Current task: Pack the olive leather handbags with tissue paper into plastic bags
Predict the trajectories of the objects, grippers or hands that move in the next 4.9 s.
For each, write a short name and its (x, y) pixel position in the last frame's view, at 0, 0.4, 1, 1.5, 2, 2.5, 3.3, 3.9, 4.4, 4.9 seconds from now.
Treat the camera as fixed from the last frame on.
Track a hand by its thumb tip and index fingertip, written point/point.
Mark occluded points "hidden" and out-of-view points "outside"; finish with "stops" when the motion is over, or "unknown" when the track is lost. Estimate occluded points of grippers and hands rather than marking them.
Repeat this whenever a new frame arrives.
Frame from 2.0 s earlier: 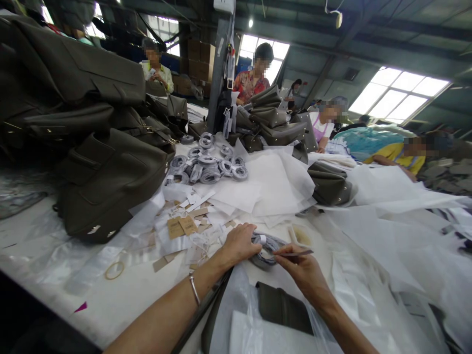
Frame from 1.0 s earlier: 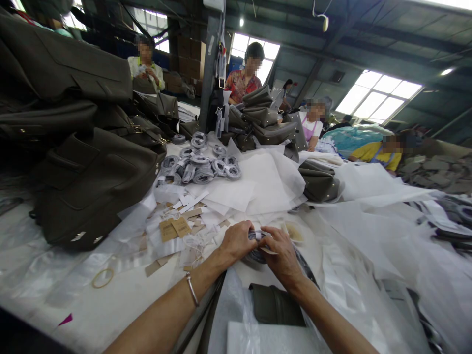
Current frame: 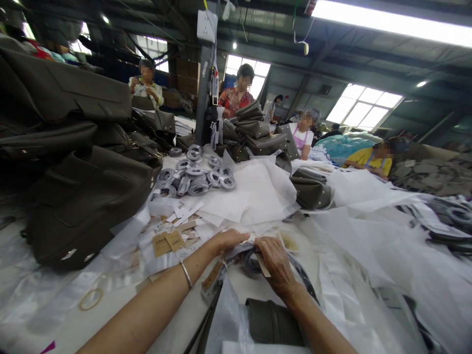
coiled wrapped strap: (249, 259) (251, 257) (258, 257) (258, 255) (258, 258) (247, 253) (259, 259) (260, 261) (259, 261) (255, 259)
left hand: (253, 233)/(244, 249) (259, 232)/(256, 231) (256, 240)/(256, 240) (259, 257)/(256, 250) (256, 254)/(254, 247) (257, 238)/(252, 243) (263, 247)/(252, 240) stops
right hand: (258, 251)/(252, 245) (258, 250)/(251, 248) (260, 246)/(263, 250) (260, 251)/(262, 247) (260, 244)/(259, 247) (254, 259)/(250, 242) outside outside outside (265, 251)/(272, 246)

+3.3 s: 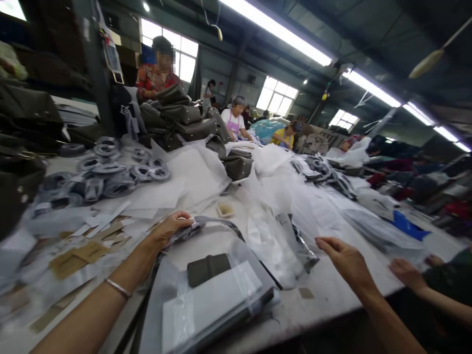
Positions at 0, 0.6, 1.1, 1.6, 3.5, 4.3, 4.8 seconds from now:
wrapped olive handbag with white card: (214, 295) (214, 295) (214, 295) (214, 295) (214, 295) (201, 286) (210, 282)
coiled wrapped strap: (189, 230) (188, 230) (189, 231) (187, 231) (189, 224) (188, 224) (189, 218)
left hand: (197, 221)/(189, 220) (199, 221)/(189, 220) (198, 223)/(189, 221) (196, 222)/(189, 220) (186, 215)/(184, 220) (188, 220)/(184, 220) (190, 214)/(189, 212)
right hand: (315, 242)/(314, 243) (320, 253)/(317, 256) (314, 268)/(313, 265) (194, 222)/(203, 217) (260, 333)/(261, 350) (238, 283)/(229, 291) (253, 291)/(246, 287)

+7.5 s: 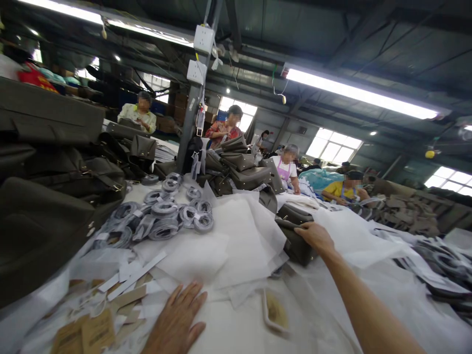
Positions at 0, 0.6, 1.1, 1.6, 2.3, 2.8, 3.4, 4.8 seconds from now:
olive leather handbag with gold clasp: (296, 234) (382, 193) hidden outside outside outside outside outside
left hand: (198, 318)/(207, 295) (199, 319)/(207, 295) outside outside outside/(193, 334) outside unknown
right hand: (296, 228)/(297, 227) (471, 169)/(446, 175) unknown

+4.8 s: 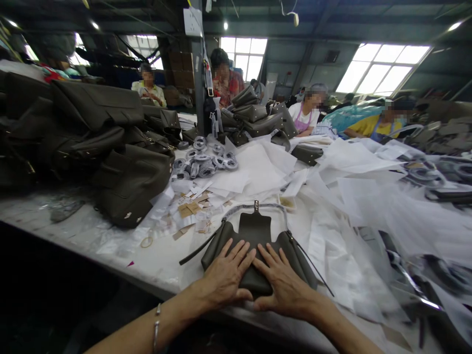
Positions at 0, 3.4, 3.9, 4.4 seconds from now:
olive leather handbag with gold clasp: (256, 261) hidden (249, 253) (255, 259)
white tissue paper sheet: (260, 169) (243, 158) (268, 163) (263, 192)
right hand: (255, 310)/(249, 255) (239, 164)/(237, 166) (298, 136)/(297, 146) unknown

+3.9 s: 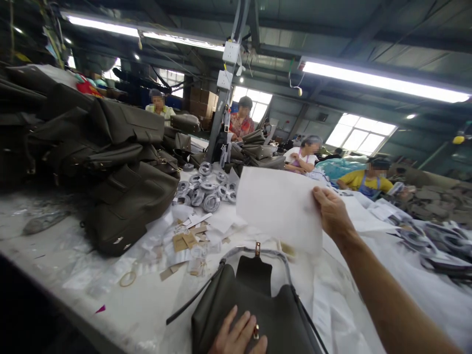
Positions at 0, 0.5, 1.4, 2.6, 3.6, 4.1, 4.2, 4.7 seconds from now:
olive leather handbag with gold clasp: (251, 315) (256, 324) (248, 325) (253, 333) (257, 322) stops
white tissue paper sheet: (280, 207) (274, 238) (260, 305) (260, 315) (262, 309) (259, 310) stops
left hand: (259, 341)/(263, 336) outside/(268, 341) (249, 353)/(257, 349) (230, 277)/(229, 267) (254, 327)/(262, 318) (256, 344)/(257, 345) (256, 343)/(256, 346) (253, 343)/(252, 344)

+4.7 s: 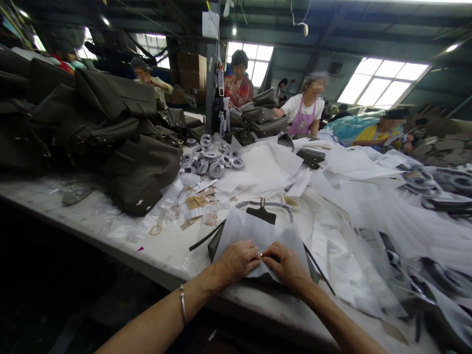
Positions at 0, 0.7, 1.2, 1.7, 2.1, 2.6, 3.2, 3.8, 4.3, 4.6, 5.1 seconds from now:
white tissue paper sheet: (262, 242) (260, 239) (260, 246) (259, 249) (259, 248) (262, 252) (260, 259) (261, 257) (260, 254) (260, 252) (256, 253)
left hand: (260, 263)/(259, 264) (259, 245)/(259, 247) (254, 231)/(253, 229) (257, 226)/(250, 229) (255, 226)/(249, 224) (256, 226)/(250, 226) (254, 235)/(261, 241) (252, 263)/(266, 264) (251, 265)/(264, 265) (250, 265)/(262, 266) (241, 247)/(246, 242)
right hand: (264, 256)/(261, 259) (264, 234)/(264, 243) (264, 235)/(262, 231) (263, 229)/(269, 236) (263, 227)/(271, 232) (273, 221)/(276, 207) (262, 230)/(268, 237) (262, 233)/(267, 238) (262, 255)/(255, 256) (262, 252)/(259, 259) (262, 253)/(261, 259)

